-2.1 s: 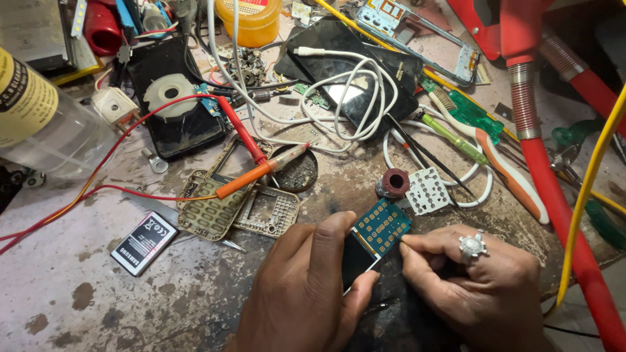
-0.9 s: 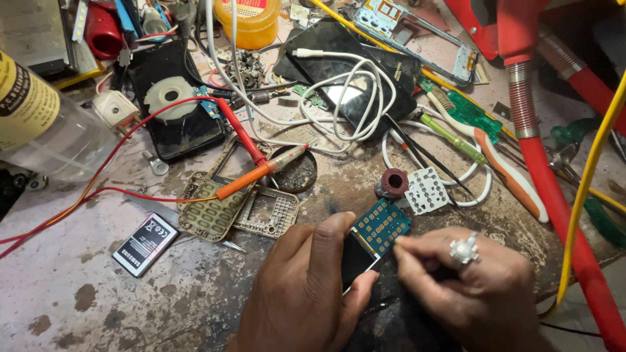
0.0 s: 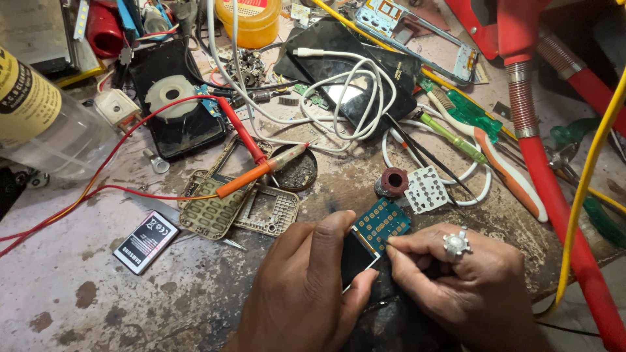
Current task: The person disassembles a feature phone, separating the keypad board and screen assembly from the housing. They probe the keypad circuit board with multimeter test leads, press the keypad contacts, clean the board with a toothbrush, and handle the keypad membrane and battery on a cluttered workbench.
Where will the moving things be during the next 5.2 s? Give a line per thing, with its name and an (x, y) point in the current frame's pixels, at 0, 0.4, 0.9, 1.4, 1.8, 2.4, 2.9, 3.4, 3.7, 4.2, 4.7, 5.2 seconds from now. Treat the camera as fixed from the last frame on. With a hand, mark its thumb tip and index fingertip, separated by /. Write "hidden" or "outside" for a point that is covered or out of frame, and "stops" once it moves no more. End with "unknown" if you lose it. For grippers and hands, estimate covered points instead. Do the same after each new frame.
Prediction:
left hand: (365, 278)/(347, 209) (367, 278)/(350, 209) (369, 279)/(352, 210) (362, 279)/(362, 211) (351, 284)/(377, 233) (353, 285)/(372, 235) (354, 288)/(375, 240) (355, 275)/(375, 223) (354, 279)/(369, 236) (354, 282)/(373, 238) (358, 289)/(386, 240) (360, 290)/(385, 244)
right hand: (395, 261)/(399, 245) (393, 256)/(397, 242) (391, 252)/(394, 237) (439, 233)/(441, 226) (440, 245)/(436, 232) (428, 252)/(421, 241) (429, 258)/(425, 246) (431, 254)/(424, 244) (432, 256)/(425, 245) (424, 262)/(424, 254) (430, 245)/(426, 228) (422, 244)/(422, 230)

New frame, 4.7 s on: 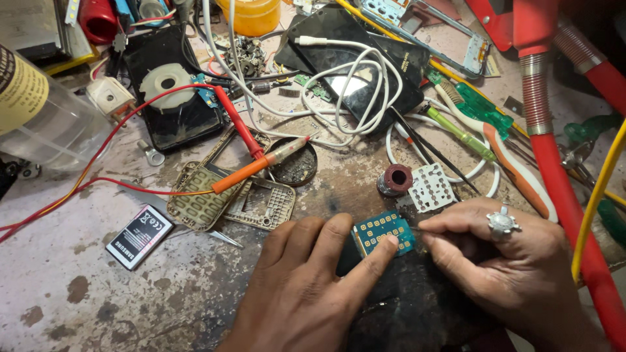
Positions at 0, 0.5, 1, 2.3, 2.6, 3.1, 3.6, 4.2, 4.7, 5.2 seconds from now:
left hand: (357, 287)/(388, 238) (359, 288)/(387, 242) (358, 288)/(392, 242) (358, 287)/(394, 236) (359, 291)/(395, 245) (355, 287)/(389, 231) (352, 285)/(382, 240) (356, 288)/(382, 242) (357, 275)/(357, 205) (354, 278)/(351, 216)
right hand: (432, 243)/(429, 227) (425, 242)/(425, 227) (423, 245)/(423, 233) (431, 242)/(430, 232) (422, 244)/(423, 233) (434, 244)/(425, 231) (447, 250)/(420, 218) (438, 266)/(415, 237) (433, 245)/(432, 224) (423, 242)/(424, 230)

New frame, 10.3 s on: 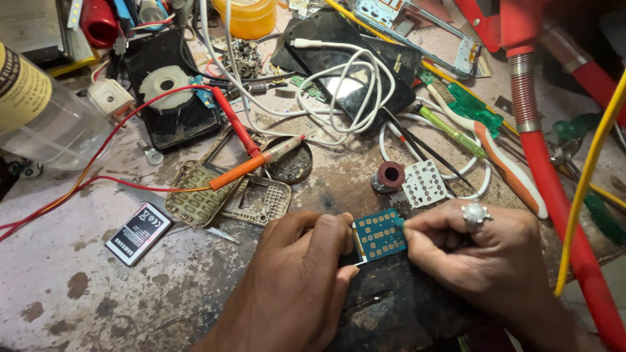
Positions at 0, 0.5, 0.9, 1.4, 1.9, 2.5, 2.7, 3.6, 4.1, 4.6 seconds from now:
right hand: (415, 238)/(417, 229) (407, 237)/(408, 230) (405, 237)/(408, 230) (402, 238)/(404, 231) (396, 245)/(401, 230) (393, 241)/(397, 227) (389, 240)/(392, 227) (385, 234)/(387, 220) (383, 230)/(388, 215) (379, 235)/(384, 221)

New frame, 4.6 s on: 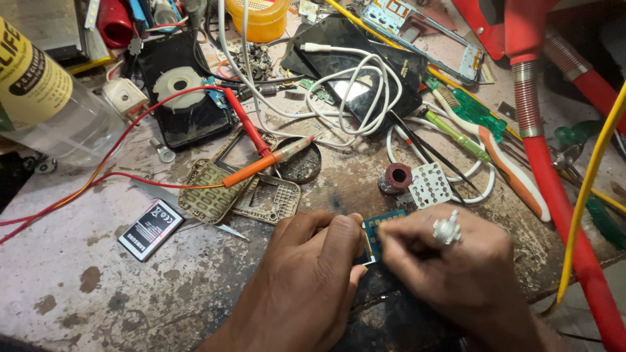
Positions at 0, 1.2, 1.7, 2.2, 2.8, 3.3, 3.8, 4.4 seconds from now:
right hand: (383, 236)/(389, 223) (394, 235)/(395, 225) (395, 232)/(400, 223) (393, 235)/(397, 227) (397, 232)/(402, 222) (391, 236)/(397, 226) (401, 231)/(407, 221) (398, 231)/(405, 222)

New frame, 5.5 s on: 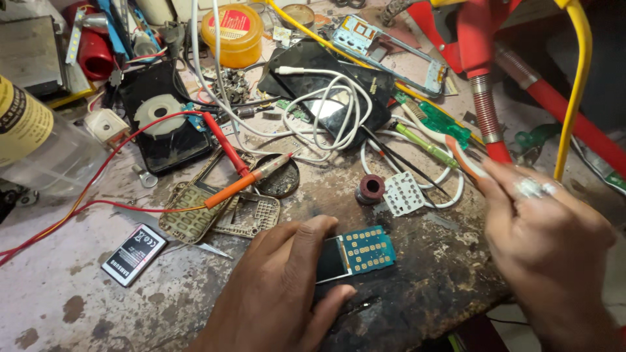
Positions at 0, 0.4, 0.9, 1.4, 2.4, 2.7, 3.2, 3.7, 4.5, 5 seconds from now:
blue phone circuit board with screen: (350, 253) (350, 258) (353, 259) (351, 259) (318, 234) (306, 229) stops
orange and white toothbrush: (464, 159) (495, 136) (454, 256) (453, 254) (467, 162) stops
white keypad membrane: (403, 194) (403, 194) (403, 194) (403, 194) (403, 194) (399, 195) (426, 231) (392, 237) (403, 246) (402, 246)
left hand: (342, 291)/(327, 218) (341, 287)/(335, 210) (346, 288)/(332, 195) (347, 283)/(335, 207) (333, 257)/(331, 203) (390, 202)/(372, 175) (424, 244)/(429, 210) (387, 263)/(405, 240) (397, 258)/(396, 260) (425, 322)/(390, 251)
right hand: (481, 185)/(485, 171) (498, 170)/(508, 147) (487, 276)/(475, 253) (490, 269)/(473, 247) (446, 232)/(451, 213) (441, 291)/(446, 242) (472, 301)/(473, 278) (445, 264)/(440, 246) (431, 264)/(431, 249) (431, 265)/(427, 253)

